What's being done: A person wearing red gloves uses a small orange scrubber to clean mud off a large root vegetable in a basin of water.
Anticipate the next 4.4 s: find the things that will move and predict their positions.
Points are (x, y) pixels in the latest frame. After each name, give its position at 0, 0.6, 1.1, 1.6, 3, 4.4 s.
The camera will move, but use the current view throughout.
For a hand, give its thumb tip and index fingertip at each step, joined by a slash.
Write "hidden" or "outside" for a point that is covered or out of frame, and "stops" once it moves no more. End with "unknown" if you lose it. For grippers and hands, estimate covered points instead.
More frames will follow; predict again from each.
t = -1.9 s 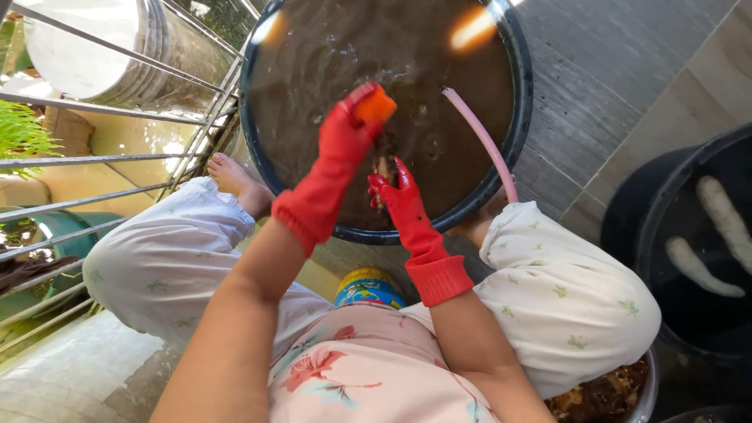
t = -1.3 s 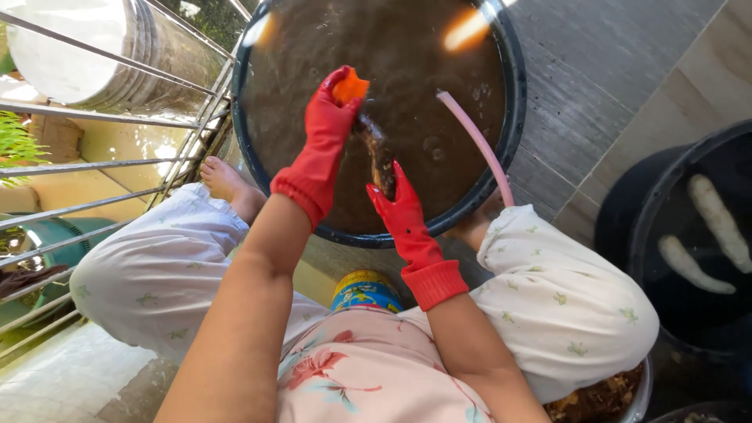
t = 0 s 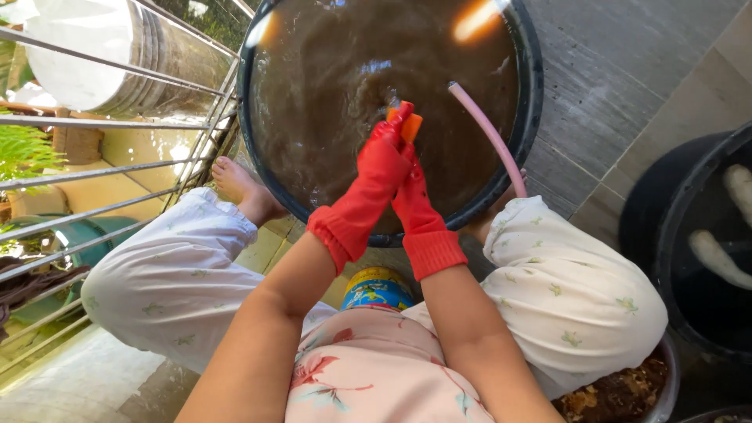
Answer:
small orange scrub brush: (407, 125) (319, 140) (405, 124) (381, 173) (403, 187) (401, 191)
slender curved brown root vegetable: (394, 108) (420, 123) (400, 101) (408, 129) (423, 120) (425, 118)
left hand: (407, 147)/(405, 107) (348, 157)/(325, 122) (404, 141)/(400, 104) (381, 185)/(373, 148) (402, 204)/(405, 177) (401, 206)/(404, 171)
right hand: (418, 141)/(401, 138) (439, 125)/(413, 128) (405, 137)/(396, 135) (420, 139)/(405, 137) (430, 134)/(410, 130) (438, 133)/(420, 133)

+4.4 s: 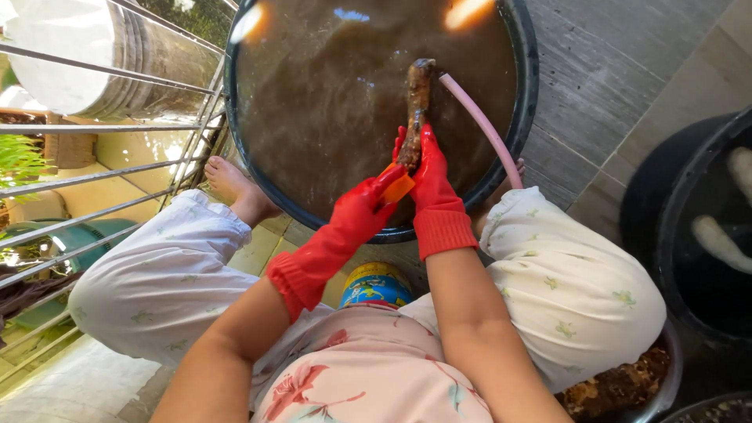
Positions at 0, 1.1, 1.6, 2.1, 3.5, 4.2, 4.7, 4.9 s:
small orange scrub brush: (395, 184) (367, 86) (350, 77) (335, 138) (352, 125) (378, 98) (332, 98) (342, 130)
slender curved brown root vegetable: (417, 108) (385, 172) (379, 163) (388, 159) (402, 152) (394, 152) (387, 140) (394, 146)
left hand: (395, 200)/(397, 164) (379, 99)/(366, 63) (365, 94)/(344, 57) (355, 146)/(333, 112) (368, 140)/(350, 103) (383, 116)/(369, 76) (343, 106)/(326, 72) (356, 135)/(338, 103)
right hand: (431, 123)/(412, 124) (392, 149)/(377, 160) (388, 160)/(384, 153) (374, 166)/(385, 161) (378, 169)/(399, 153) (377, 169)/(397, 138) (375, 165)/(390, 137) (375, 162)/(386, 151)

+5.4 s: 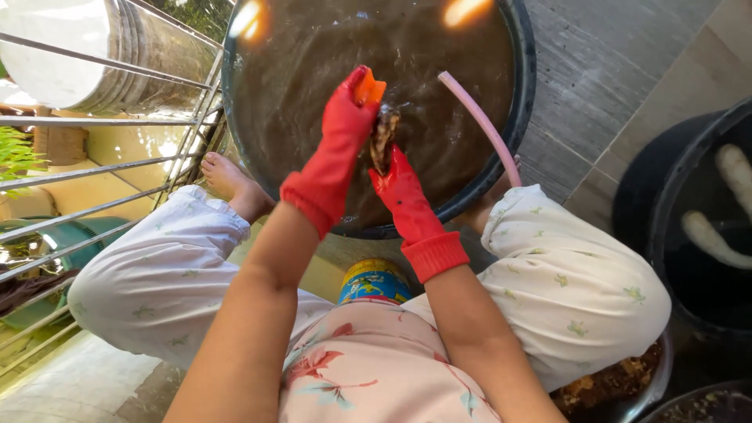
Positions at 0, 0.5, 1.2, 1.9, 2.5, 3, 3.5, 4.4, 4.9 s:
small orange scrub brush: (369, 89) (384, 97) (321, 96) (389, 108) (375, 81) (337, 100) (393, 167) (363, 85) (363, 144)
slender curved brown root vegetable: (382, 141) (385, 163) (387, 145) (391, 146) (380, 146) (401, 167) (402, 131) (389, 158) (398, 160)
left hand: (373, 106)/(364, 72) (390, 113)/(379, 76) (338, 111)/(319, 74) (385, 117)/(387, 85) (385, 99)/(375, 66) (344, 113)/(330, 78) (398, 181)/(391, 141) (374, 99)/(355, 65) (370, 160)/(348, 126)
right hand: (372, 169)/(384, 138) (373, 170)/(383, 146) (376, 170)/(396, 141) (368, 163)/(383, 137) (377, 167)/(389, 133) (380, 157)/(391, 147) (417, 177)/(406, 157) (401, 147)/(384, 148) (412, 146)/(392, 142)

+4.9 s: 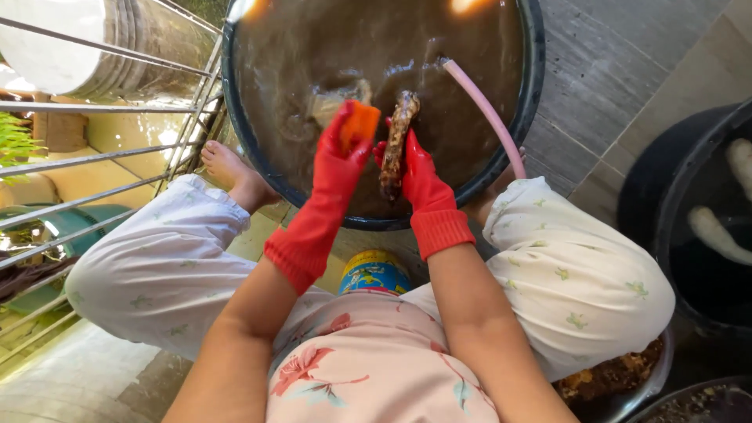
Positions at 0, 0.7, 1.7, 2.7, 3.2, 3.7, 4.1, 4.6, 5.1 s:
small orange scrub brush: (360, 126) (369, 103) (315, 155) (306, 171) (313, 171) (308, 177) (305, 171) hidden hidden
slender curved brown root vegetable: (397, 143) (400, 143) (435, 130) (633, 388) hidden hidden hidden hidden hidden
left hand: (368, 142)/(345, 107) (366, 122)/(355, 82) (318, 152)/(295, 129) (302, 157)/(281, 144) (310, 157)/(288, 143) (310, 164)/(283, 151) (314, 160)/(283, 146) (318, 153)/(290, 144) (326, 157)/(299, 159)
right hand: (411, 129)/(391, 125) (425, 115)/(387, 119) (464, 104)/(423, 108) (670, 370)/(611, 380) unknown

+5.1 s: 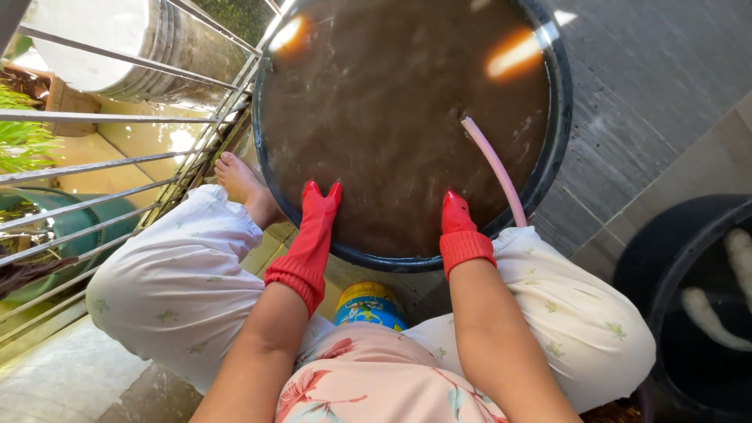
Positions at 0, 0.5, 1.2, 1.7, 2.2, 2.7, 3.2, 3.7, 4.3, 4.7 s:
small orange scrub brush: hidden hidden hidden (341, 178) (392, 205) (392, 126) (383, 143) (353, 175) (387, 193) (418, 200)
thick mottled brown root vegetable: hidden hidden (384, 172) (406, 194) (401, 164) (393, 209) (390, 218) (414, 198) (425, 189) (438, 185)
left hand: (343, 184)/(315, 179) (349, 187)/(319, 183) (363, 199)/(349, 172) (352, 190)/(342, 154) (396, 228)/(388, 190) (398, 141)/(389, 108) (393, 151)/(390, 132) (355, 176)/(348, 147) (383, 212)/(395, 190) (414, 221)/(427, 201)
right hand: (448, 187)/(442, 197) (445, 195)/(428, 190) (388, 200)/(432, 180) (403, 177)/(409, 186) (424, 179)/(387, 178) (409, 196)/(384, 186) (404, 207)/(390, 179) (451, 173)/(416, 176) (465, 173)/(431, 174) (471, 171)/(438, 169)

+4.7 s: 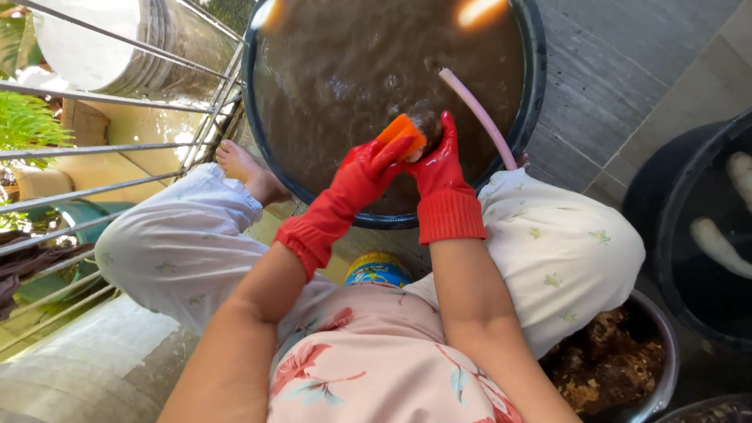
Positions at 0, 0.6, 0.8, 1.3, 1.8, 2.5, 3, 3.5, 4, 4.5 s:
small orange scrub brush: (402, 139) (349, 149) (389, 149) (367, 92) (374, 106) (383, 152) (353, 81) (374, 95) (325, 94) (348, 132)
thick mottled brown root vegetable: (423, 129) (418, 148) (412, 142) (389, 151) (397, 157) (407, 160) (388, 142) (387, 155) (379, 143) (392, 136)
left hand: (401, 163)/(409, 137) (360, 150)/(334, 119) (398, 170)/(381, 119) (377, 106)/(357, 71) (387, 117)/(367, 82) (392, 171)/(381, 126) (364, 96)/(346, 59) (383, 111)/(361, 70) (336, 104)/(309, 72) (357, 133)/(331, 95)
right hand: (451, 107)/(421, 116) (440, 126)/(419, 137) (426, 124)/(404, 134) (403, 129)/(381, 132) (412, 129)/(391, 144) (430, 138)/(397, 145) (410, 129)/(381, 148) (401, 130)/(378, 146) (403, 132)/(382, 147) (380, 154)/(394, 116)

